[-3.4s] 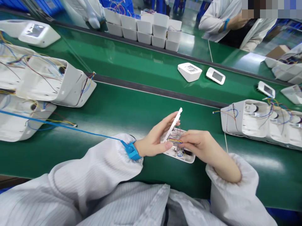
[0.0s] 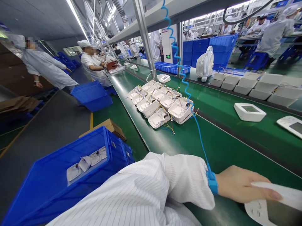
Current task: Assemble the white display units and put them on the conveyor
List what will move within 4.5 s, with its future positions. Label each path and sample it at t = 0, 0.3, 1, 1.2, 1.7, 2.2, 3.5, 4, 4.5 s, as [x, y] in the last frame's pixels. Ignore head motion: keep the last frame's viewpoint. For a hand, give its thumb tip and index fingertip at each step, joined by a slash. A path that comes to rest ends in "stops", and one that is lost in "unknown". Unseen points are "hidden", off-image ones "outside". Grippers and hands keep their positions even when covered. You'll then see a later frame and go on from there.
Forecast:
white display front panel: [273, 210] outside outside outside outside [292, 127] stops
white wired base housing: [283, 193] outside outside outside outside [280, 131] stops
white display front panel: [293, 127] [293, 127] [293, 127] [293, 127] [293, 127] [254, 109] outside outside [299, 179]
white wired base housing: [159, 117] [159, 117] [159, 117] [159, 117] [159, 117] [159, 117] [211, 166] [291, 212] [291, 212]
left hand: [283, 199]/[276, 194] [280, 189]/[272, 169] [284, 210]/[267, 172] [279, 195]/[265, 165] [274, 211]/[278, 196] [272, 212]/[263, 197] [198, 181]/[201, 185] [297, 209]/outside [264, 182]/[278, 179]

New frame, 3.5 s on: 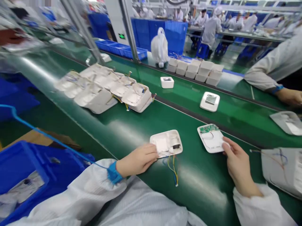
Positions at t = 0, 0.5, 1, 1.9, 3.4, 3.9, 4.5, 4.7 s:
white display front panel: [211, 137] [222, 148] [199, 131] [200, 133] [198, 135] [199, 137] [206, 134] [205, 137]
white wired base housing: [166, 143] [202, 154] stops
left hand: [156, 161]/[160, 162] [210, 150]/[219, 155] [195, 141]/[205, 136] [200, 151]/[207, 145] [201, 153]/[205, 150] [201, 155]/[207, 154] [193, 131]/[200, 131] [206, 168]/[205, 135]
right hand: [222, 143]/[222, 139] [224, 173]/[229, 160] [208, 197]/[208, 174] [211, 145]/[210, 147] [206, 147]/[209, 150] [206, 148]/[211, 137] [212, 149]/[213, 151] [199, 153]/[196, 156]

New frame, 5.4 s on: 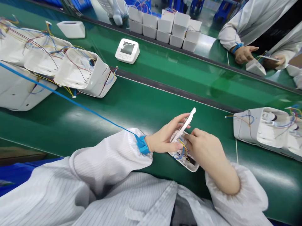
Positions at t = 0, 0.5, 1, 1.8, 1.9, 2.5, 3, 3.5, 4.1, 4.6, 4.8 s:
white display front panel: [184, 126] [182, 124] [183, 125] [187, 130] [187, 128] [183, 122] [184, 123] [185, 124] [188, 131] [185, 124] [185, 124]
left hand: [184, 150]/[191, 116] [182, 151]/[189, 114] [183, 148]/[192, 115] [186, 151]/[197, 120] [185, 150]/[196, 120] [184, 143]/[190, 114] [185, 146]/[191, 115] [185, 146]/[192, 115] [187, 156]/[195, 118] [187, 146]/[193, 115] [187, 145]/[193, 115]
right hand: [189, 140]/[189, 142] [183, 130]/[182, 131] [184, 129]/[183, 131] [185, 130]/[184, 131] [184, 130]/[184, 131] [190, 131]/[190, 128] [191, 141]/[187, 142] [184, 139]/[183, 142] [190, 134]/[188, 137] [187, 134]/[183, 134] [186, 135]/[186, 137]

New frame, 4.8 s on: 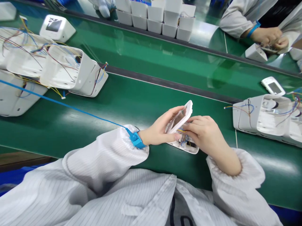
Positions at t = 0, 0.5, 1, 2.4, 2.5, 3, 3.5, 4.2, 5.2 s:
white display front panel: [180, 118] [192, 125] [202, 136] [199, 133] [200, 133] [206, 134] [204, 126] [200, 129] [201, 102]
white wired base housing: [184, 143] [184, 143] [195, 143] [198, 121] [199, 121] [202, 122] [197, 110] [200, 118] [201, 110]
left hand: [182, 140]/[188, 108] [184, 147]/[190, 111] [177, 148]/[196, 128] [180, 126]/[180, 123] [180, 127]/[180, 123] [180, 130]/[182, 123] [177, 121]/[180, 116] [178, 130]/[174, 98] [180, 129]/[186, 116]
right hand: [183, 129]/[182, 131] [186, 125]/[183, 126] [191, 130]/[185, 132] [188, 121]/[190, 110] [189, 120]/[190, 114] [191, 121]/[191, 113] [192, 118]/[188, 114] [181, 129]/[186, 113] [209, 102]/[201, 108]

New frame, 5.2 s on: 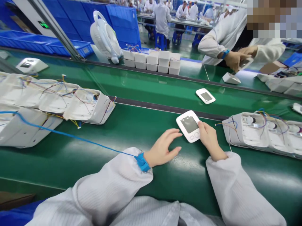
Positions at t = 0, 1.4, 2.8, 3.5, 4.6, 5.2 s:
white display front panel: [189, 126] [111, 93] stops
white wired base housing: [192, 130] [126, 97] stops
white display front panel: [205, 96] [171, 126] [187, 116] [169, 136] [174, 141] [177, 143]
left hand: [179, 148]/[182, 135] [90, 129]/[91, 130] [181, 140]/[179, 144] [164, 126]/[183, 133] [180, 151]/[185, 138] [182, 156]/[188, 137]
right hand: [200, 121]/[196, 126] [181, 126]/[181, 122] [197, 122]/[197, 118] [213, 187]/[203, 178] [192, 139]/[190, 141] [186, 144]/[188, 147]

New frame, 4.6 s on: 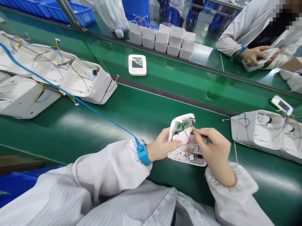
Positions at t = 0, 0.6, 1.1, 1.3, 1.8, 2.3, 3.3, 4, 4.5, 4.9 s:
white display front panel: [181, 131] [183, 133] [183, 134] [183, 134] [185, 138] [185, 138] [189, 130] [180, 130] stops
left hand: [185, 143]/[191, 130] [185, 148]/[194, 129] [185, 148]/[191, 135] [185, 149]/[191, 137] [185, 152]/[191, 142] [189, 150]/[191, 145] [187, 148]/[189, 117] [182, 153]/[185, 119] [181, 150]/[187, 123] [181, 149]/[188, 128]
right hand: [197, 132]/[195, 134] [191, 136]/[192, 140] [189, 136]/[190, 141] [189, 135]/[190, 140] [188, 139]/[194, 121] [190, 136]/[195, 122] [197, 136]/[208, 122] [184, 138]/[186, 139] stops

